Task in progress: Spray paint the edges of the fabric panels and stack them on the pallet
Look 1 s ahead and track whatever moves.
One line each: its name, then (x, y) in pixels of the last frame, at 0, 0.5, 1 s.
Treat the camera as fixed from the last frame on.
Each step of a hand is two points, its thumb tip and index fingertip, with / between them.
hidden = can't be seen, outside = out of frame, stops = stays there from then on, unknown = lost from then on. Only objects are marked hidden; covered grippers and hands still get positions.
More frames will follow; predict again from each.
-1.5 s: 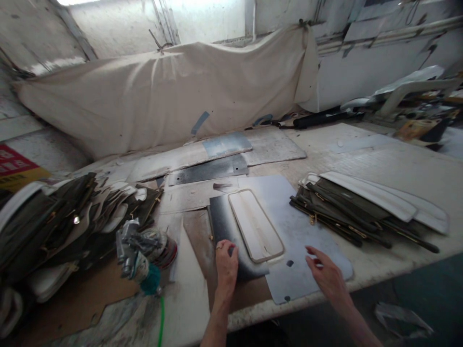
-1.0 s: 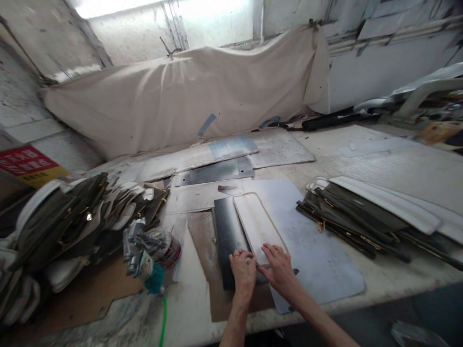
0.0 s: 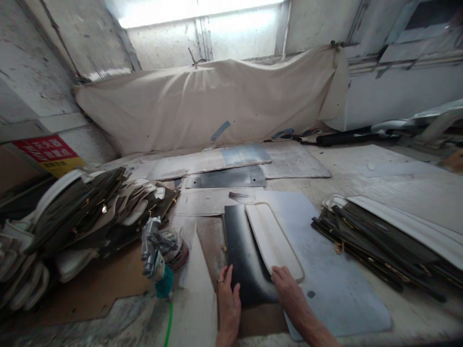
black masking sheet with white overspray: (242, 254) (243, 252) (243, 240)
left hand: (234, 284)/(231, 266) (237, 275)/(234, 262) (273, 242)/(276, 234)

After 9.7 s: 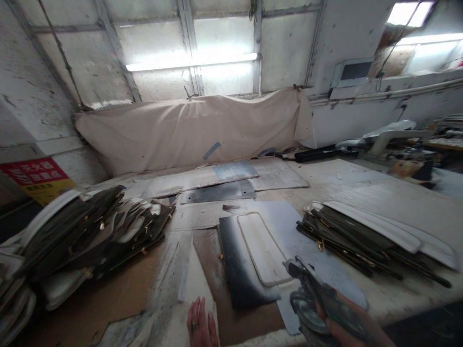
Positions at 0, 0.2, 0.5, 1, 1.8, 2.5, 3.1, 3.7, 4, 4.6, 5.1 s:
spray gun with teal handle: hidden (325, 309) (330, 313) (314, 330) outside outside outside outside outside outside outside
left hand: (207, 315)/(204, 299) (207, 317)/(203, 300) (208, 317)/(204, 300) (208, 319)/(203, 300) (212, 323)/(206, 305) (214, 325)/(208, 305) (216, 326)/(209, 307) stops

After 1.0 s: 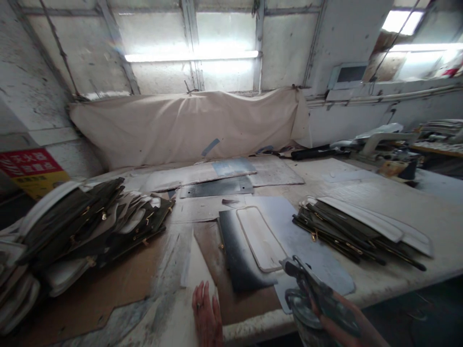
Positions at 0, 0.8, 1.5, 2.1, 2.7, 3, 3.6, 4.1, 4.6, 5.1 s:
spray gun with teal handle: (311, 297) (355, 314) (362, 336) outside outside outside outside outside outside outside
left hand: (212, 299)/(207, 283) (217, 302)/(211, 286) (219, 303)/(213, 286) stops
right hand: (317, 316)/(311, 300) (364, 329)/(357, 321) outside/(361, 341) outside outside outside outside outside outside outside

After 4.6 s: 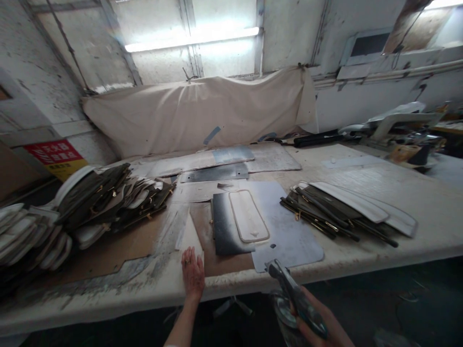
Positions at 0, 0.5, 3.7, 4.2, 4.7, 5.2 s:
spray gun with teal handle: (291, 298) (296, 296) (240, 188) (235, 188) (244, 200) (255, 216)
right hand: (293, 316)/(284, 297) (298, 308)/(295, 303) (238, 181)/(237, 182) (232, 182)/(232, 183) (242, 194)/(241, 194) (256, 213)/(255, 213)

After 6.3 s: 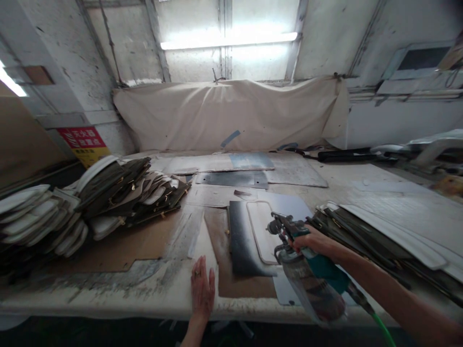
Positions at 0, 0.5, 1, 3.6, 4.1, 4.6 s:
spray gun with teal handle: (304, 259) (316, 294) (305, 276) (200, 235) (180, 230) (179, 227)
left hand: (211, 272)/(205, 257) (211, 274)/(205, 258) (210, 273)/(204, 258) (140, 300)/(142, 288) unknown
right hand: (297, 247)/(294, 247) (326, 300)/(322, 296) (303, 274)/(302, 272) (160, 232)/(166, 229) (159, 235)/(170, 212) (251, 262)/(248, 251)

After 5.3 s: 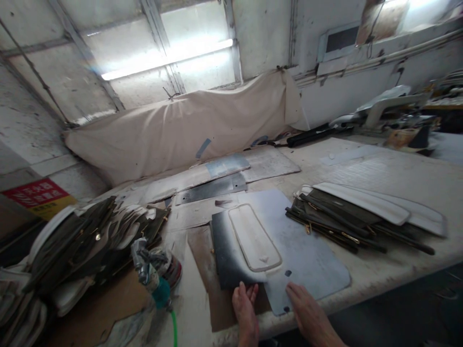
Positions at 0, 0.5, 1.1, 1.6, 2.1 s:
white and olive fabric panel: (254, 236) (254, 236) (256, 236) (258, 229) (260, 222)
black masking sheet with white overspray: (228, 252) (223, 245) (213, 232) (217, 244) (222, 245)
left hand: (243, 282)/(246, 287) (224, 267)/(223, 268) (200, 243)/(202, 234) (203, 263)/(204, 257) (226, 256)/(223, 252)
right hand: (303, 306)/(285, 289) (292, 300)/(278, 284) (235, 254)/(240, 255) unknown

